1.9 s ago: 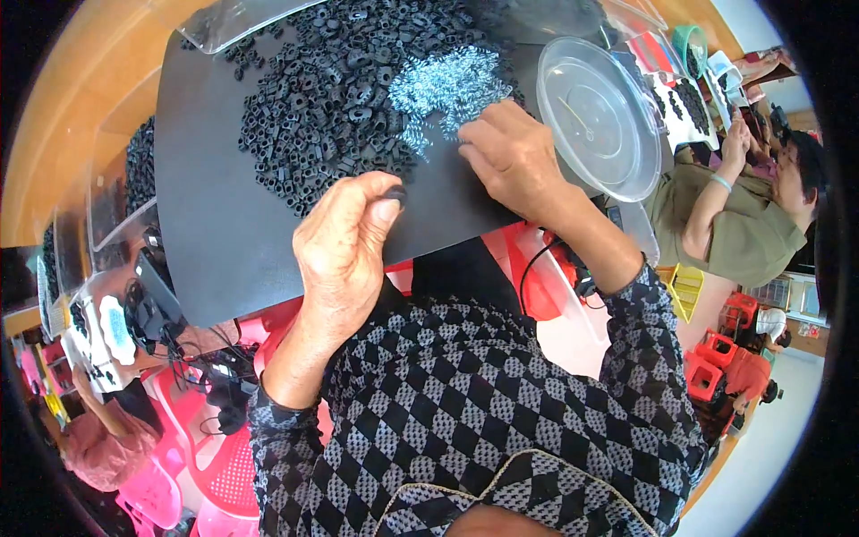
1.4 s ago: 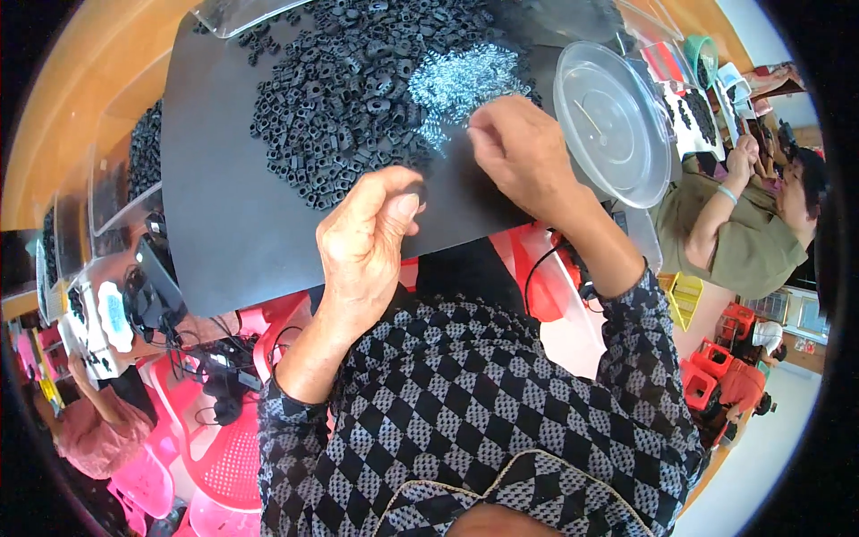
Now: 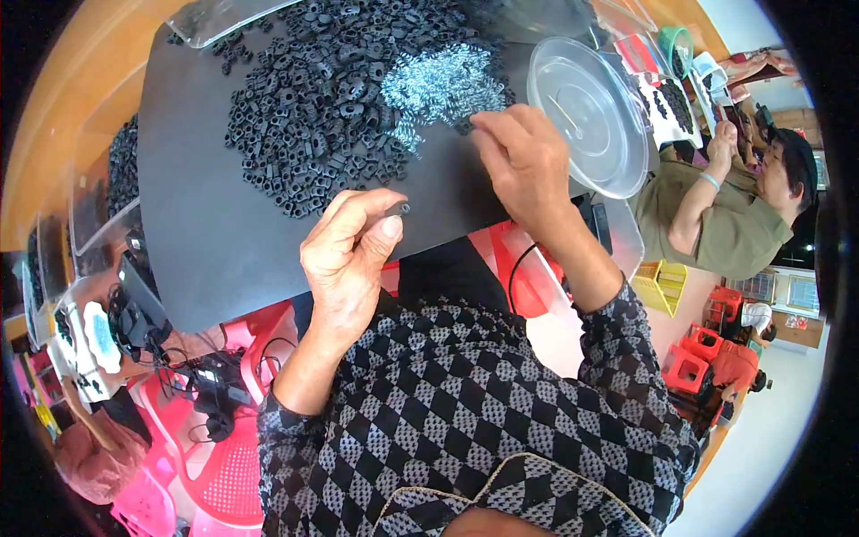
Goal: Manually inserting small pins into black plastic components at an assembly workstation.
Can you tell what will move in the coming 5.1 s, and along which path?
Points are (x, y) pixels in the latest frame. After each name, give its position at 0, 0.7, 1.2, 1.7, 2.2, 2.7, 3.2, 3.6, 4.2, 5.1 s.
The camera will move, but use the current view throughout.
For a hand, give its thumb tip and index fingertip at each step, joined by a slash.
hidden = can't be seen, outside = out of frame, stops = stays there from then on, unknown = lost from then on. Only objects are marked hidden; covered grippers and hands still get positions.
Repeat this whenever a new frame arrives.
black plastic housing: (399, 209) (396, 210) (399, 204) (402, 205) (401, 211) (404, 219) (408, 230) stops
small black plastic plunger: hidden hidden (412, 189) (413, 189) (414, 198) (415, 211) (420, 220) (420, 228) (417, 223) hidden
left hand: (400, 219)/(396, 202) (397, 218)/(396, 201) (397, 213)/(397, 187) (399, 212)/(404, 190) (411, 220)/(407, 200) (413, 227)/(407, 214) (412, 238)/(410, 222) (410, 245)/(409, 230) (408, 247)/(404, 230) (413, 242)/(403, 222)
right hand: (483, 134)/(480, 118) (460, 162)/(462, 149) (427, 193)/(415, 176) (427, 190)/(417, 171) (422, 200)/(418, 184) (424, 209)/(420, 205) (429, 220)/(428, 212) (429, 231)/(428, 222) (424, 232)/(424, 221) (425, 222)/(419, 223)

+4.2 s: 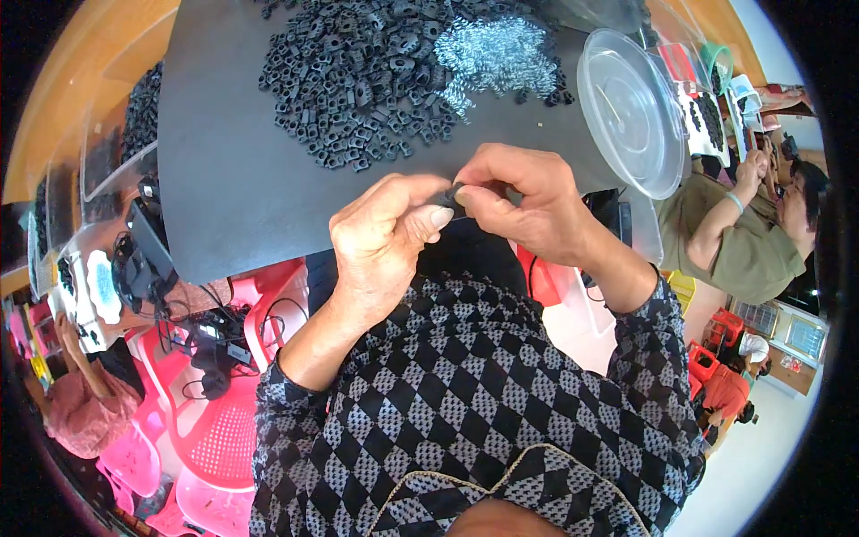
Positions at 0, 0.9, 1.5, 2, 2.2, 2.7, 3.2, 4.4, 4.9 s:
black plastic housing: (444, 197) (451, 195) (449, 190) (461, 177) (466, 171) outside hidden hidden hidden
left hand: (445, 212)/(443, 193) (452, 206)/(445, 184) (461, 199)/(449, 172) (459, 201)/(445, 176) (455, 193)/(448, 158) (345, 130)/(340, 96) (384, 95)/(371, 77) (449, 194)/(448, 168) (445, 190)/(443, 164)
right hand: (464, 198)/(466, 187) (470, 187)/(460, 188) (469, 172)/(451, 215) (458, 188)/(439, 226) (490, 156)/(469, 191) outside outside (519, 102)/(523, 92) (500, 93)/(506, 88)

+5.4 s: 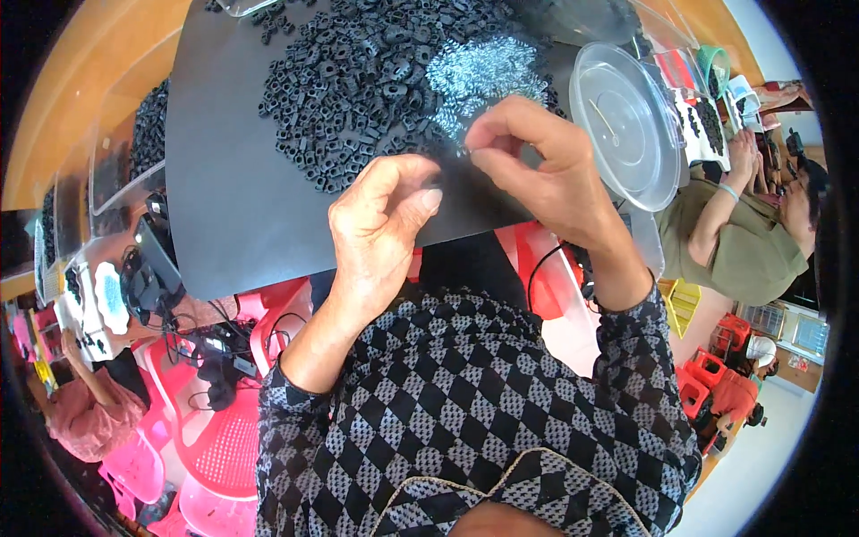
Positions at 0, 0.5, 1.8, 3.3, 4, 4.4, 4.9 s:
black plastic housing: (432, 181) (436, 194) (441, 195) (439, 210) (439, 219) stops
small metal spring: (462, 152) hidden (445, 194) hidden hidden hidden hidden
left hand: (434, 196)/(429, 172) (438, 205)/(437, 181) (441, 206)/(441, 185) (439, 219)/(441, 200) (441, 231)/(439, 215) stops
right hand: (481, 155)/(480, 140) (463, 191)/(456, 180) (480, 171)/(476, 147) (463, 208)/(461, 196) (458, 214)/(461, 203) stops

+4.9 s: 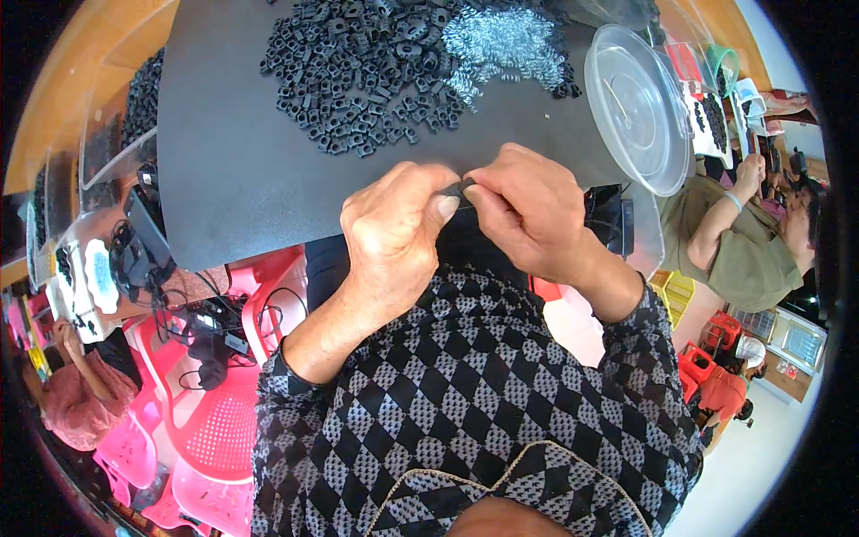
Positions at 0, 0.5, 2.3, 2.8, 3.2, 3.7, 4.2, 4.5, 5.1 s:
black plastic housing: hidden hidden hidden hidden hidden hidden hidden (405, 80) (393, 114)
left hand: (449, 199)/(448, 185) (446, 210)/(448, 200) (462, 183)/(450, 160) (392, 173)/(389, 127) (400, 150)/(405, 125) (385, 131)/(399, 103) (390, 122)/(395, 91) (397, 102)/(401, 55) (394, 123)/(395, 90)
right hand: (474, 187)/(475, 180) (477, 206)/(481, 198) (478, 158)/(469, 191) outside/(705, 7) outside (502, 83)/(504, 61) (431, 66)/(442, 65) (419, 89)/(422, 78) (495, 91)/(495, 74)

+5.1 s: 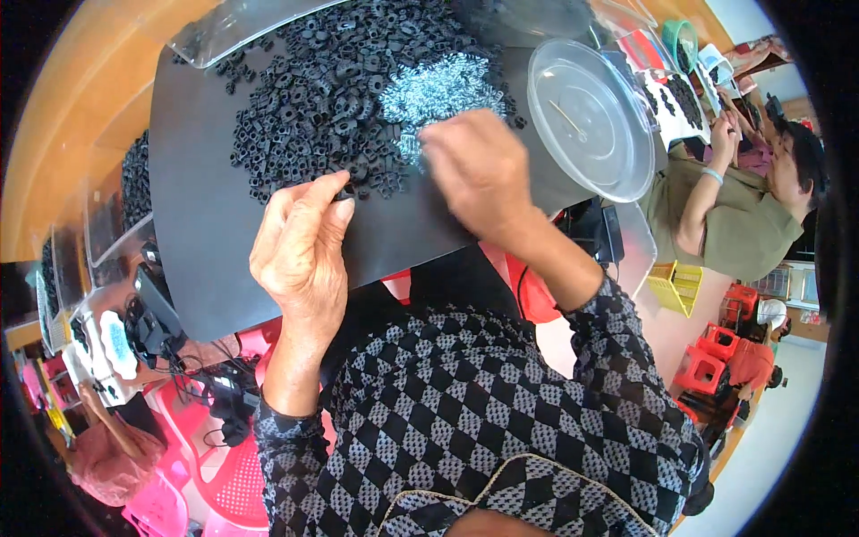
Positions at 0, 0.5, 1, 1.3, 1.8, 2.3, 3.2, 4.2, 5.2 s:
black plastic housing: (345, 193) (387, 219) (393, 225) (401, 238) (400, 236) (394, 229) (377, 215) (381, 214) (399, 231)
left hand: (349, 199)/(341, 174) (389, 230)/(374, 209) (393, 236)/(386, 215) (398, 243)/(392, 228) (403, 243)/(393, 229) (397, 238)/(387, 221) (382, 222)/(368, 208) (385, 223)/(370, 209) (402, 243)/(394, 222)
right hand: (438, 146)/(433, 132) (462, 134)/(462, 129) (428, 228)/(432, 222) (427, 235)/(430, 242) (431, 236)/(429, 241) (426, 228)/(428, 241) (455, 147)/(454, 133) (442, 148)/(444, 143) (418, 224)/(428, 225)

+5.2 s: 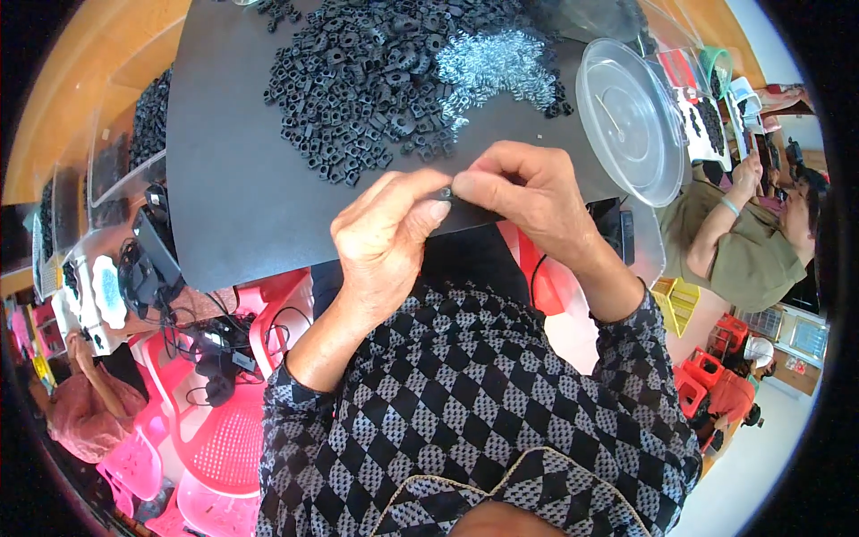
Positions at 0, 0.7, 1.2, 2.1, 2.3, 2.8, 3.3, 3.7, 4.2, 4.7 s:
black plastic housing: (442, 193) (418, 180) (436, 177) (449, 189) (452, 196) (452, 195) (442, 200) (446, 207) (448, 220) (451, 211)
small black plastic plunger: hidden hidden (455, 168) (461, 184) (461, 185) (460, 189) (452, 189) (455, 195) (459, 211) (462, 201)
left hand: (442, 207)/(438, 182) (423, 192)/(414, 172) (436, 192)/(430, 168) (457, 206)/(450, 181) (455, 207)/(449, 186) (454, 204)/(445, 189) (449, 212)/(439, 196) (452, 217)/(443, 201) (453, 226)/(446, 213) (454, 218)/(445, 202)
right hand: (463, 189)/(470, 192) (464, 152)/(469, 142) (470, 175)/(465, 152) (475, 191)/(472, 175) (471, 195)/(471, 182) (468, 197)/(461, 178) (461, 193)/(466, 188) (463, 203)/(465, 194) (468, 216)/(472, 205) (470, 207)/(472, 198)

